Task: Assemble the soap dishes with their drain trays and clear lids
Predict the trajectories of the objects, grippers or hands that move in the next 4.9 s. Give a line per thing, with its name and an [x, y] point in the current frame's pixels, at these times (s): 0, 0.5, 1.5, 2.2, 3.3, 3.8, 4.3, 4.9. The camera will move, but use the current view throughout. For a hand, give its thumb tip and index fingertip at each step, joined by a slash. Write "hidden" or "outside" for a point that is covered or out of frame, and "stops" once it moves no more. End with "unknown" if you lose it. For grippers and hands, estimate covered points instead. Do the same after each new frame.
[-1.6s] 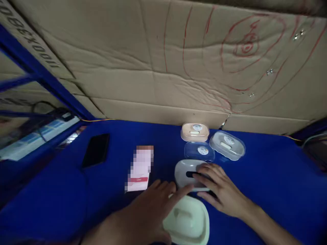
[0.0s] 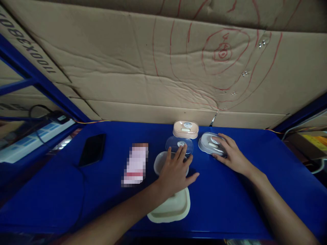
gray slotted soap tray: [163, 163] [161, 164] [166, 165] [166, 165] [166, 165] [166, 165] [167, 148] [167, 147]
light gray slotted soap tray: [213, 145] [208, 158] [204, 168] [206, 155] [203, 162] [203, 162] [204, 151] [203, 149]
peach slotted soap tray: [185, 130] [185, 130] [185, 130] [185, 130] [185, 130] [182, 128] [225, 133] [233, 134]
cream soap dish base: [170, 204] [165, 207] [159, 197] [159, 197] [162, 196] [163, 196] [166, 173] [164, 172]
cream soap dish base: hidden hidden [202, 168] [208, 194] [207, 194] [207, 194] [203, 175] [201, 173]
clear lid with sticker: [179, 146] [173, 144] [173, 145] [173, 145] [173, 145] [173, 145] [174, 132] [174, 130]
clear lid with sticker: [213, 142] [208, 152] [209, 138] [209, 138] [208, 138] [206, 139] stops
clear lid with sticker: [186, 127] [186, 127] [186, 127] [186, 127] [186, 127] [183, 125] [226, 131] [234, 132]
left hand: [199, 174]/[193, 156] [200, 177]/[197, 153] [197, 185]/[200, 177] [204, 212]/[203, 209] [187, 217]/[195, 190] [189, 216]/[195, 190] [195, 188]/[192, 166] [196, 195]/[200, 171]
right hand: [214, 154]/[213, 139] [213, 158]/[208, 145] [210, 186]/[202, 170] [210, 169]/[202, 158] [207, 143]/[204, 135] [187, 133]/[184, 121] [229, 139]/[230, 128] [228, 141]/[229, 130]

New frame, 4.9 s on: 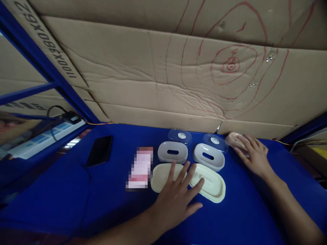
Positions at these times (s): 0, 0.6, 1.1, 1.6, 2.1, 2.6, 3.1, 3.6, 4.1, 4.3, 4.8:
light gray slotted soap tray: [208, 157] [200, 152] stops
peach slotted soap tray: [240, 143] [242, 145] [238, 148] [226, 158] [227, 158] [228, 193] [238, 165] [236, 163] [236, 163] [236, 163] [232, 161]
cream soap dish base: hidden hidden hidden [225, 158] [227, 158] [207, 201] [223, 231] [227, 216] [248, 197] [251, 199] [251, 199]
clear lid with sticker: [215, 143] [201, 138] [207, 138] stops
clear lid with sticker: [240, 140] [243, 142] [240, 145] [235, 150] [233, 142] stops
left hand: [201, 204]/[205, 179] [190, 194]/[193, 171] [209, 203]/[213, 180] [210, 208]/[216, 190] [209, 209]/[212, 196] [225, 230]/[200, 166] outside/[211, 195] outside/[212, 188] [174, 195]/[184, 179] [175, 195]/[184, 181] [181, 177]/[177, 155]
right hand: [234, 150]/[235, 138] [213, 143]/[206, 138] [237, 153]/[237, 140] [231, 158]/[232, 142] [233, 150]/[229, 138] [234, 228]/[224, 191] [237, 178]/[234, 159] outside/[224, 205] [246, 214]/[239, 189] [223, 210]/[215, 185] [239, 168]/[238, 153]

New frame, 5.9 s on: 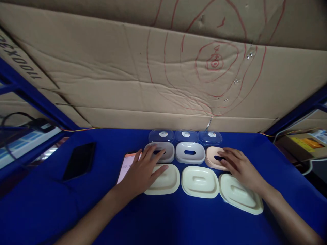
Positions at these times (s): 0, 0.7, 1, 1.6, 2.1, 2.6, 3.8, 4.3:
gray slotted soap tray: [160, 152] [160, 152] [160, 152] [156, 155] [161, 186] [162, 194] [158, 194] [163, 194]
cream soap dish base: [162, 179] [161, 179] [162, 181] [161, 194] [161, 203] [163, 194] hidden hidden
cream soap dish base: [240, 193] [236, 179] [233, 176] stops
clear lid with sticker: [161, 136] [161, 136] [161, 136] [161, 136] [161, 136] [161, 136] [157, 187] [164, 189]
left hand: [165, 166]/[165, 151] [159, 195]/[167, 181] [159, 199]/[167, 187] [156, 210]/[165, 198] [157, 207]/[143, 185] [156, 212]/[157, 190] [162, 206]/[137, 177] [165, 213]/[147, 178]
right hand: [224, 162]/[218, 154] [237, 198]/[229, 185] [224, 192]/[216, 177] [168, 171]/[161, 162] [177, 200]/[164, 193] [174, 217]/[166, 210] [162, 199]/[152, 183] [177, 210]/[162, 188]

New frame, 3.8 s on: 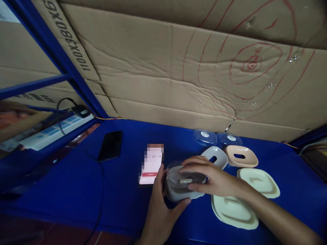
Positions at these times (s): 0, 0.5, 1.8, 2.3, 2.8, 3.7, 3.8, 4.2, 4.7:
gray slotted soap tray: [184, 184] [188, 186] [176, 132] stops
light gray slotted soap tray: [214, 158] [214, 158] [214, 158] [214, 160] [220, 159] [206, 167] [205, 166] stops
cream soap dish base: [234, 208] [234, 208] [232, 204] [222, 198] [209, 170] [205, 167] [204, 166] stops
clear lid with sticker: [184, 178] [188, 181] [176, 129] stops
left hand: [186, 196]/[162, 167] [189, 203]/[173, 168] [174, 139]/[173, 122] [217, 222]/[217, 182] [209, 187]/[203, 159] [192, 162]/[196, 156] [191, 160]/[195, 156] [191, 157]/[195, 154] [192, 155]/[195, 154]
right hand: [189, 189]/[179, 173] [200, 203]/[188, 180] [239, 229]/[227, 208] [223, 170]/[212, 163] [227, 174]/[222, 163] [214, 146]/[210, 136] [210, 142]/[207, 133] [208, 156]/[200, 153] [212, 149]/[203, 145]

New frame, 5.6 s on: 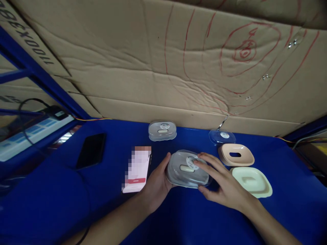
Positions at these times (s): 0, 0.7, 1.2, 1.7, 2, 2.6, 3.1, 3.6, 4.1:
light gray slotted soap tray: [188, 170] [191, 156] [191, 138] stops
peach slotted soap tray: [237, 154] [237, 154] [237, 154] [237, 154] [237, 154] [224, 157] [190, 171] [187, 167] [190, 169]
cream soap dish base: [251, 182] [251, 182] [251, 182] [244, 188] [212, 189] [191, 173] [190, 170] [186, 167] [190, 167]
clear lid with sticker: [189, 167] [192, 153] [191, 135] stops
clear lid with sticker: [222, 137] [222, 137] [222, 137] [222, 137] [222, 137] [222, 137] [222, 137] [218, 145] [201, 158]
left hand: [171, 153]/[184, 158] [171, 153]/[174, 150] [175, 160]/[178, 155] [188, 177]/[193, 171] [192, 177]/[196, 173] [177, 162]/[185, 161] [179, 162]/[187, 161] [175, 158]/[182, 156] [176, 158]/[187, 158]
right hand: [200, 187]/[194, 163] [197, 170]/[194, 150] [215, 149]/[211, 133] [237, 212]/[234, 194] [209, 208]/[201, 199] [227, 171]/[223, 161] [191, 194]/[184, 179] [217, 155]/[217, 144] [212, 171]/[212, 152]

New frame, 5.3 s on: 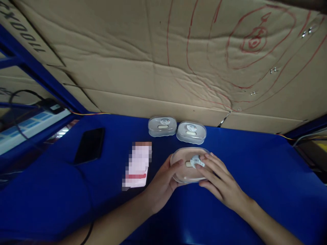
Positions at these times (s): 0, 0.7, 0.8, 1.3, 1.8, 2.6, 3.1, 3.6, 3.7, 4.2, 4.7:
gray slotted soap tray: [162, 127] [162, 127] [162, 127] [162, 127] [162, 127] [182, 165] [181, 177] [182, 181] [181, 182] [181, 183] [176, 157]
peach slotted soap tray: [190, 165] [191, 166] [190, 166] [189, 164] [217, 150] [232, 138] stops
cream soap dish base: hidden hidden hidden hidden hidden hidden hidden [181, 179] [181, 180] [179, 181] [180, 204]
clear lid with sticker: [162, 125] [162, 125] [162, 125] [162, 125] [162, 125] [182, 160] [183, 162] [170, 138] stops
clear lid with sticker: [191, 163] [192, 162] [191, 162] [190, 161] [219, 146] [233, 135] stops
left hand: [184, 159]/[188, 153] [174, 151]/[192, 153] [173, 151]/[192, 153] [175, 150]/[189, 152] [178, 141]/[177, 125] [180, 174]/[189, 158] [175, 193]/[174, 170] [173, 199]/[182, 183] [171, 196]/[176, 176] [173, 211]/[169, 188] [172, 225]/[178, 214]
right hand: [202, 182]/[197, 167] [204, 179]/[202, 163] [204, 179]/[202, 163] [199, 182]/[200, 161] [227, 164]/[227, 148] [207, 151]/[205, 136] [189, 173]/[183, 148] [177, 150]/[171, 137] [179, 167]/[172, 154] [189, 198]/[177, 184] [184, 174]/[176, 164]

